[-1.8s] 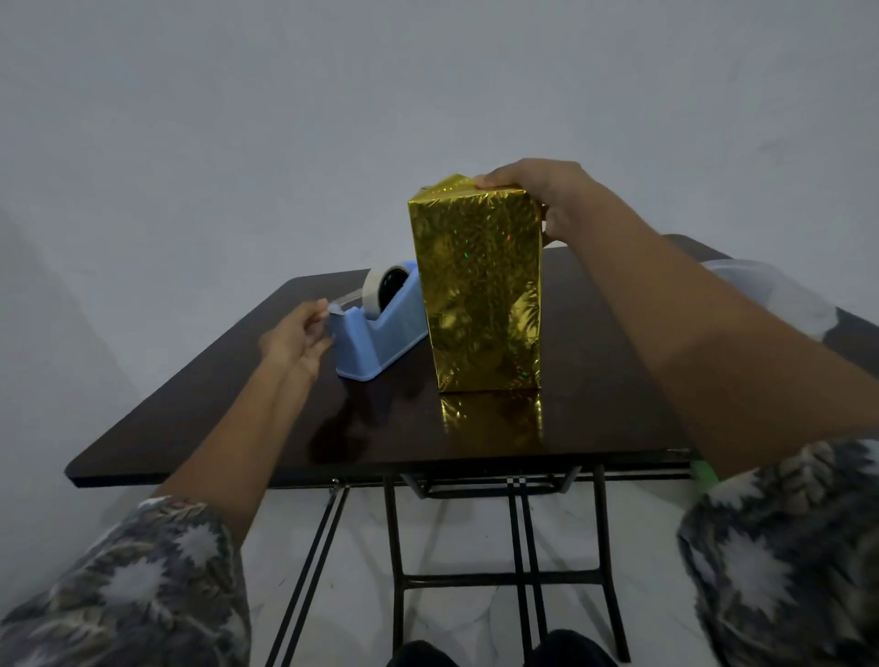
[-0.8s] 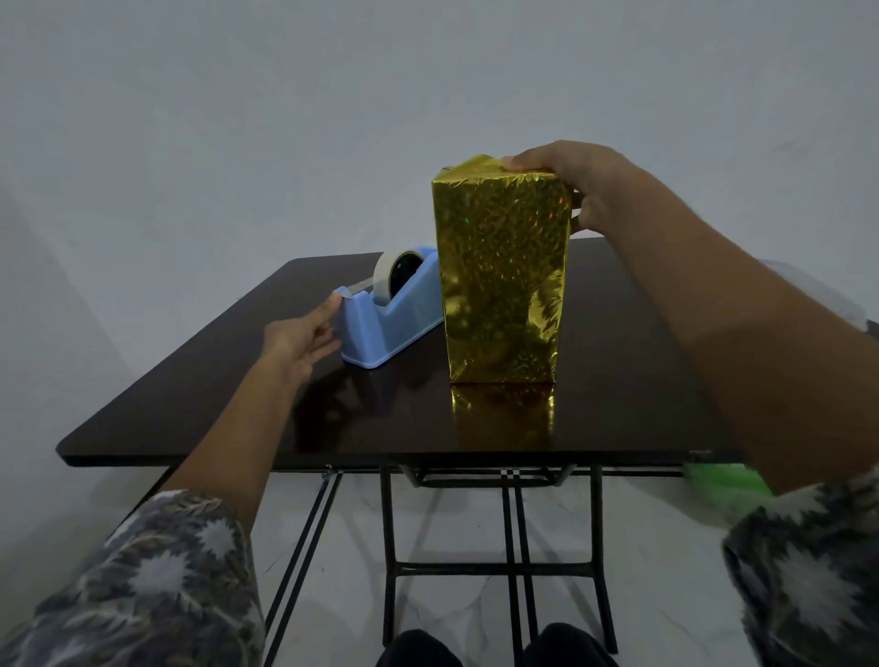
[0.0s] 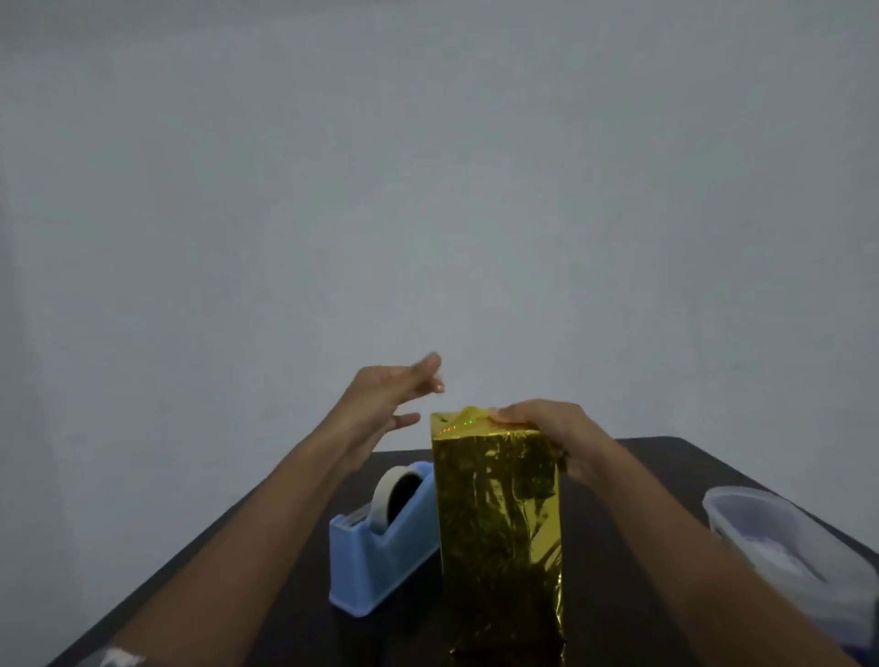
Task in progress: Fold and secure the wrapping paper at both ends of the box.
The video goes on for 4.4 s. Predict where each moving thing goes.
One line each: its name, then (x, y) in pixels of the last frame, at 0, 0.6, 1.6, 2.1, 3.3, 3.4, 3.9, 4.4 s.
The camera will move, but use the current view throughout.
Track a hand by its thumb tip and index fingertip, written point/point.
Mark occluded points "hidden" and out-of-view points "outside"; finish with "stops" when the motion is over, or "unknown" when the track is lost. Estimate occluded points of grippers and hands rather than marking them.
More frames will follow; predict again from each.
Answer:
piece of clear tape: (438, 378) (460, 400) (475, 410) (478, 403) (475, 412) (476, 413) (482, 417) (482, 417)
left hand: (436, 356)/(445, 385) (467, 392)/(470, 396) (470, 410)/(474, 411) (474, 408)/(479, 390) (473, 400)/(477, 404) (473, 406)/(476, 406) (477, 410)/(473, 420) (484, 409)/(461, 415)
right hand: (489, 418)/(498, 422) (488, 409)/(501, 412) (487, 408)/(497, 413) (492, 398)/(500, 410) (488, 406)/(503, 413) stops

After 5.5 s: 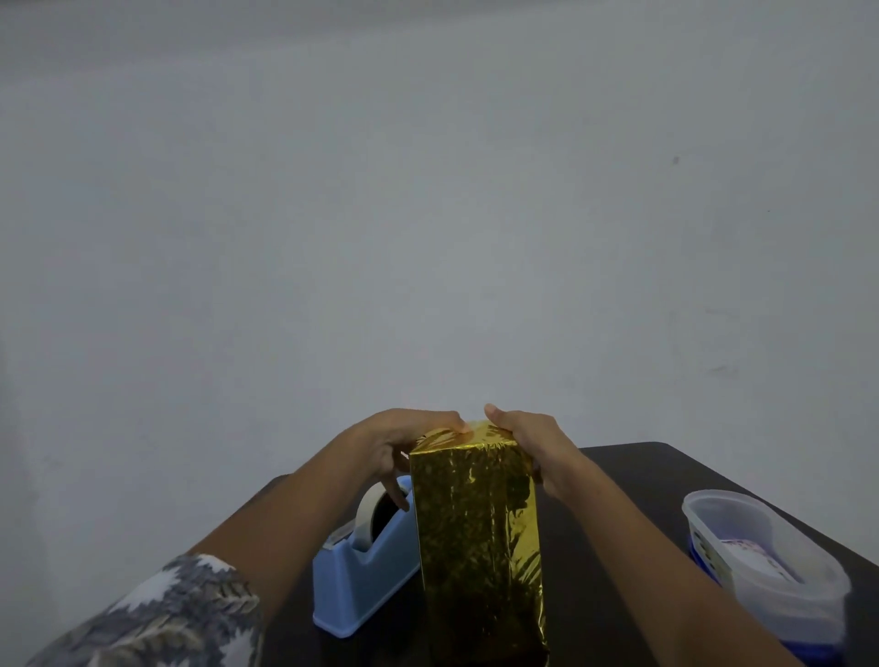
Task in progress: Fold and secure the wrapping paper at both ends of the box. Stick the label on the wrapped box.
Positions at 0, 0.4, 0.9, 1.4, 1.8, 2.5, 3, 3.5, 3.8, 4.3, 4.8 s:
gold wrapped box: (479, 547) (480, 547) (478, 547) (478, 546) (480, 539) (496, 576) (486, 567) stops
white printed label: hidden hidden hidden hidden hidden hidden hidden hidden (772, 545) (721, 555) (644, 611)
left hand: (473, 436)/(444, 454) (499, 409)/(450, 445) (452, 404)/(443, 431) (446, 401)/(440, 425) (432, 472)/(418, 440) (460, 542)/(460, 560) (730, 500)/(734, 497) (764, 556)/(760, 567) (755, 550)/(770, 520) (710, 511)/(703, 514) (654, 563)/(652, 560)
right hand: (482, 403)/(489, 428) (486, 396)/(493, 422) (473, 398)/(488, 426) (471, 422)/(492, 429) (501, 394)/(500, 422) (535, 517)/(507, 540) (828, 512)/(844, 495) (809, 544)/(792, 538) (811, 544)/(794, 539) (732, 492)/(717, 476) (673, 570)/(666, 573)

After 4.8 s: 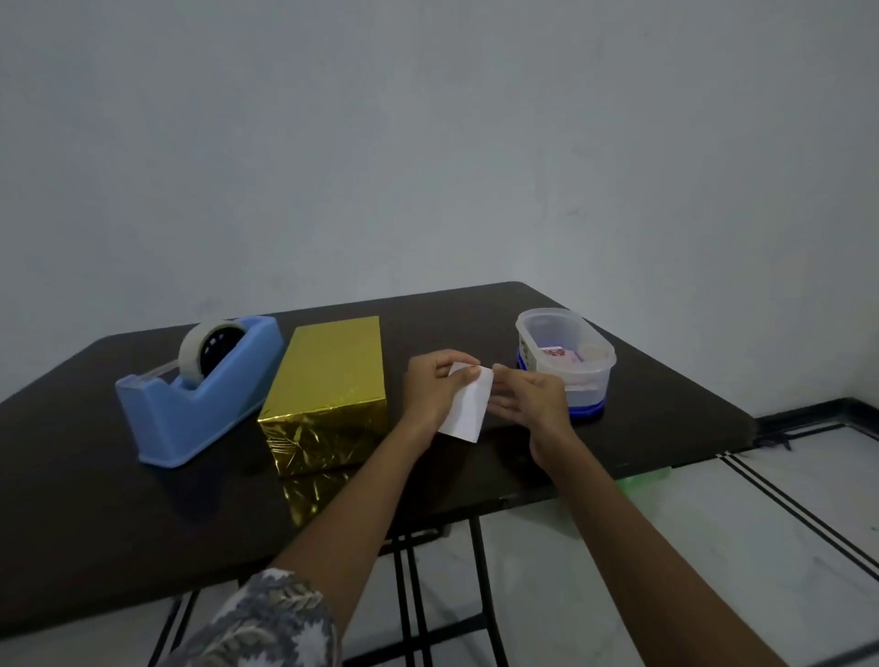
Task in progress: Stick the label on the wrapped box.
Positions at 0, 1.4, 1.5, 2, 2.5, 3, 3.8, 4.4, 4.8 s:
white printed label: (467, 402) (469, 408) (468, 406) (471, 409) (471, 407) (464, 399) (468, 388) (487, 378) (482, 350)
left hand: (480, 364)/(478, 362) (475, 369)/(477, 367) (473, 367)/(475, 364) (476, 368)/(478, 365) (473, 365)/(475, 361) (463, 361)/(469, 360) (473, 363)/(468, 338) (481, 367)/(487, 368) (427, 324)/(432, 328)

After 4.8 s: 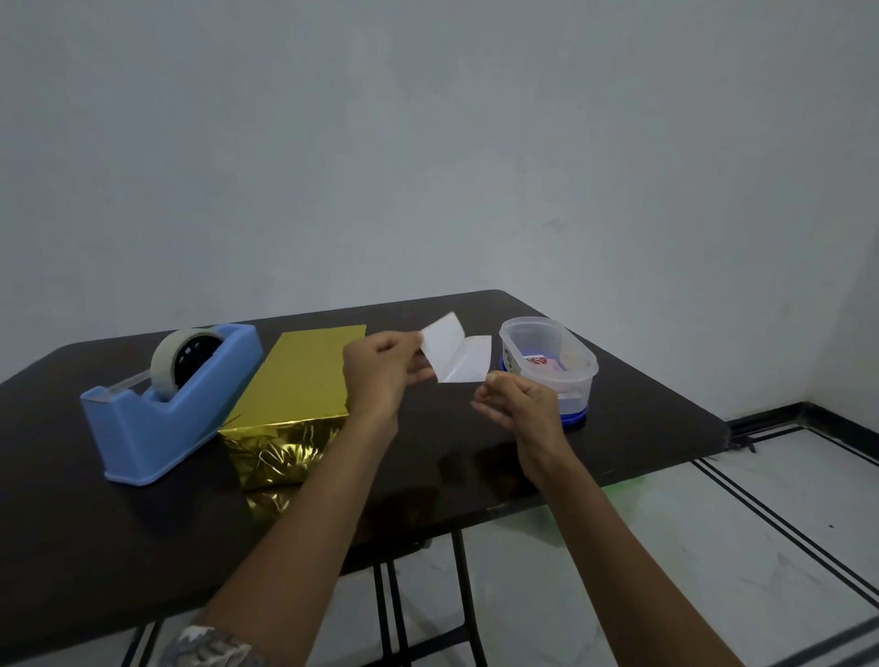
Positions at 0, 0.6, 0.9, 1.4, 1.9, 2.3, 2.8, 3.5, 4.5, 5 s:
gold wrapped box: (293, 402) (293, 402) (293, 402) (293, 402) (293, 402) (293, 402) (293, 402) (316, 398) stops
white printed label: (470, 360) (460, 345) (439, 314) (291, 311) (315, 346) (317, 350) (322, 353) (325, 350) (317, 353) (317, 353)
white label backing paper: (441, 342) (413, 371) (428, 377) stops
left hand: (415, 335)/(420, 339) (395, 347)/(405, 348) (434, 354)/(416, 303) (286, 315)/(280, 324) (314, 337)/(292, 346) (314, 344)/(290, 351) (315, 335)/(277, 362) (297, 344)/(288, 364) (476, 319)/(479, 324) (503, 344)/(494, 353)
right hand: (486, 373)/(477, 379) (486, 342)/(480, 344) (458, 314)/(453, 315) (319, 293)/(328, 311) (335, 338)/(362, 345) (334, 343)/(363, 348) (342, 330)/(377, 335) (347, 344)/(346, 356) (563, 321)/(584, 339) (616, 335)/(617, 348)

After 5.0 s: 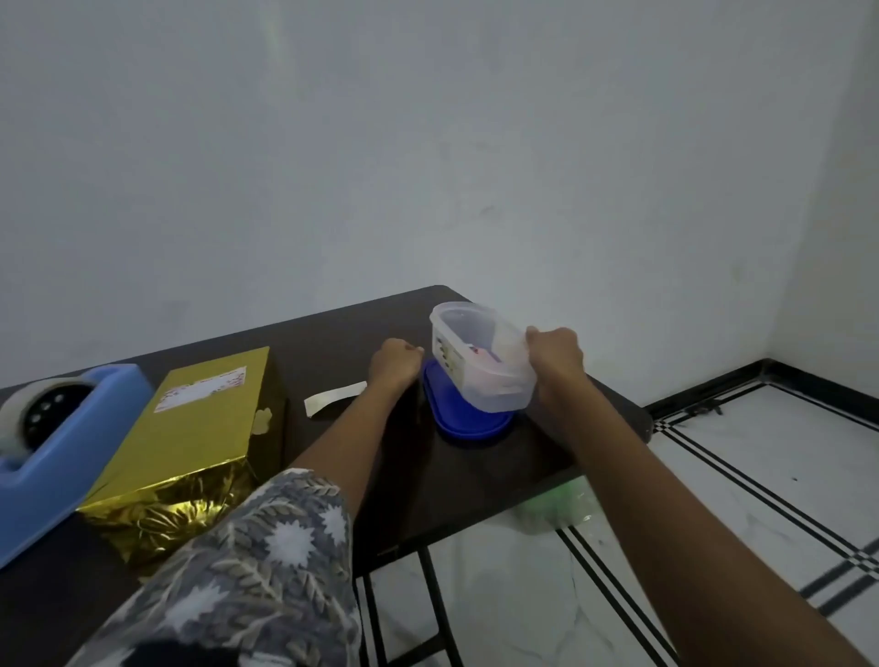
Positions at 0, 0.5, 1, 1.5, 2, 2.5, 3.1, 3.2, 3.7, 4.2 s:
blue tape dispenser: (58, 454) (58, 454) (58, 454) (58, 454) (58, 454) (58, 454) (58, 454) (58, 454) (71, 447) outside
clear plastic container: (482, 356) (530, 374) (540, 397) (539, 406) (520, 403) (509, 402) (502, 393) (484, 388) stops
blue plastic lid: (464, 410) (418, 327) (511, 348) (526, 355) (520, 361) (497, 354) (479, 348) stops
left hand: (425, 349)/(420, 358) (390, 273)/(382, 264) (514, 387)/(529, 356) (534, 400)/(552, 378) (483, 330)/(477, 348) (477, 330)/(450, 342) (472, 340)/(418, 351) (444, 311)/(386, 322) (18, 524)/outside outside
right hand: (534, 330)/(541, 342) (581, 338)/(588, 351) (601, 325)/(538, 355) (553, 345)/(539, 355) (539, 361)/(538, 362) (505, 343)/(513, 347) (499, 303)/(497, 336) (532, 275)/(520, 305) outside outside

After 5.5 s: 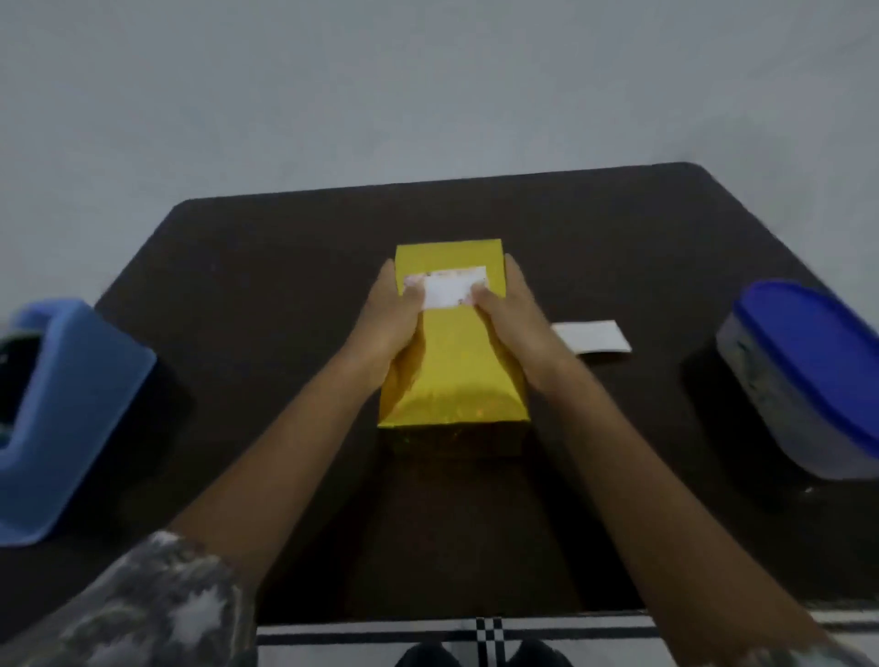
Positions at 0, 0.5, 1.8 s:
gold wrapped box: (452, 341) (437, 354) hidden
white printed label: (446, 287) (437, 308) hidden
white label backing paper: (591, 337) (581, 338) (709, 380)
left hand: (419, 281)/(421, 265) (602, 350)/(604, 314) (715, 379)/(700, 386)
right hand: (475, 285)/(485, 256) (761, 214)/(760, 218) (789, 350)/(767, 359)

